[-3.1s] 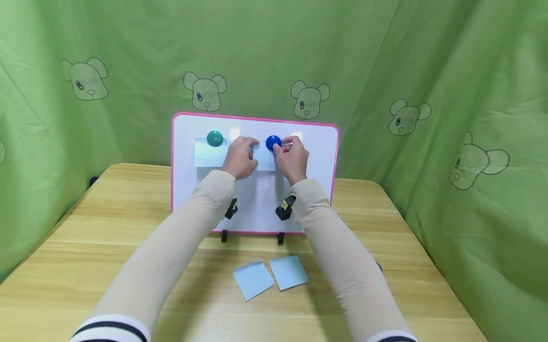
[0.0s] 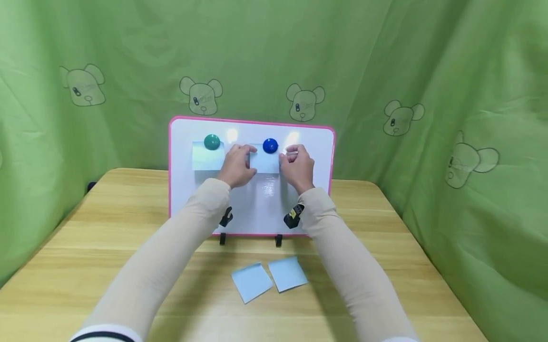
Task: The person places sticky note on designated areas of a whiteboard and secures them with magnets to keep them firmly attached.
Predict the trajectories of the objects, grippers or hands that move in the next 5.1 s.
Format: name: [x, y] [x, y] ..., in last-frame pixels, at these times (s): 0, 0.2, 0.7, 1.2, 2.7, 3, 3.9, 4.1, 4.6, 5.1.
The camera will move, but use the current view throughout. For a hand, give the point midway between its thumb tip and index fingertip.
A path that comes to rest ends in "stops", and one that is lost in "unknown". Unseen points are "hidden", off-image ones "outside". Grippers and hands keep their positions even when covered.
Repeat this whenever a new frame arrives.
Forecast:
left hand: [270, 161] [270, 162] [271, 164] [269, 167] [267, 179] [267, 185] [272, 211] [272, 216] [271, 227] [270, 235]
right hand: [297, 153] [301, 155] [307, 159] [312, 163] [327, 178] [332, 182] [350, 203] [353, 207] [361, 215] [365, 224]

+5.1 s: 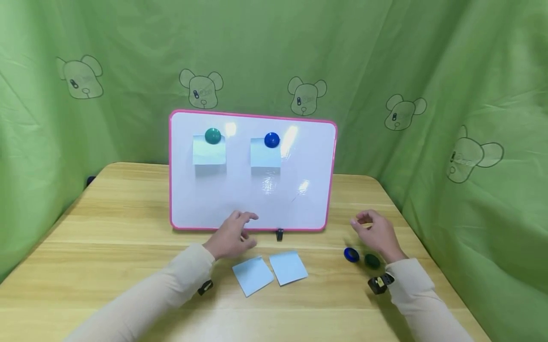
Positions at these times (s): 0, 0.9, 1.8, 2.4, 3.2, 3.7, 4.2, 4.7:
light blue sticky note: [253, 276] [253, 276] [254, 275] [252, 273] [249, 265] [251, 253] [254, 239] [260, 230]
round blue magnet: [351, 255] [351, 255] [351, 253] [352, 253] [353, 251] [356, 247] [354, 241] [351, 234]
left hand: [271, 229] [267, 249] [259, 259] [252, 264] [256, 258] [257, 247] [259, 235] [262, 225]
right hand: [366, 218] [361, 237] [358, 247] [360, 249] [361, 246] [364, 243] [363, 237] [361, 232]

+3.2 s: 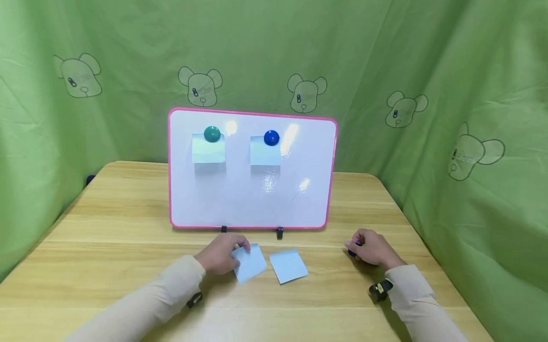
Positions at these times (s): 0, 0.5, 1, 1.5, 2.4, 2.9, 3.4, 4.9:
light blue sticky note: [249, 263] [251, 252] [253, 237] [259, 228] [266, 214] [274, 207] [278, 202] [289, 188]
round blue magnet: [354, 249] [357, 245] [354, 239] [352, 232] [349, 220] [348, 214] [347, 209] [339, 193]
left hand: [256, 256] [257, 245] [259, 233] [262, 224] [272, 209] [278, 204] [282, 199] [297, 186]
right hand: [362, 244] [365, 241] [364, 235] [361, 230] [360, 218] [359, 212] [358, 207] [352, 192]

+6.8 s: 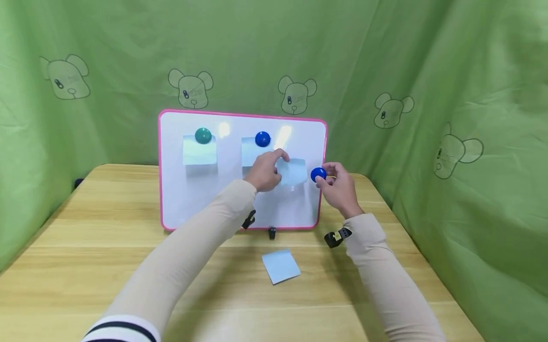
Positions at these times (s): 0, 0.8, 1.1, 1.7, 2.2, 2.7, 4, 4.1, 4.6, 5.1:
light blue sticky note: [292, 172] [295, 165] [295, 165] [297, 161] [297, 159] stops
round blue magnet: [319, 175] [317, 165] [311, 162] [306, 157] [305, 150] [303, 145] stops
left hand: [298, 168] [301, 162] [301, 161] [302, 158] [304, 156] stops
right hand: [332, 172] [330, 163] [327, 160] [322, 156] [321, 149] [319, 144] stops

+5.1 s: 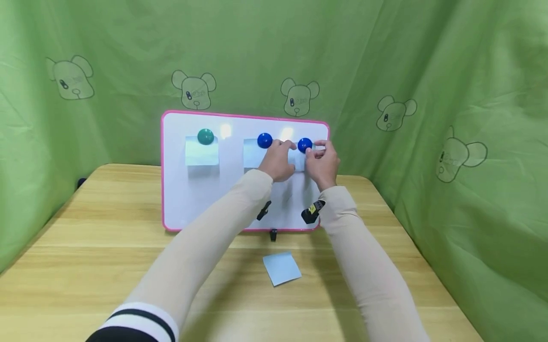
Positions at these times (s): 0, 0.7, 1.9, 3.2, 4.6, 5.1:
light blue sticky note: [282, 269] [282, 269] [282, 269] [283, 268] [282, 264] [278, 254]
round green magnet: hidden hidden [365, 260] [365, 260] [364, 256] [365, 245]
left hand: [308, 158] [309, 163] [288, 231] [289, 267] [286, 260] [283, 249]
right hand: [325, 147] [335, 156] [363, 206] [372, 253] [373, 251] [375, 239]

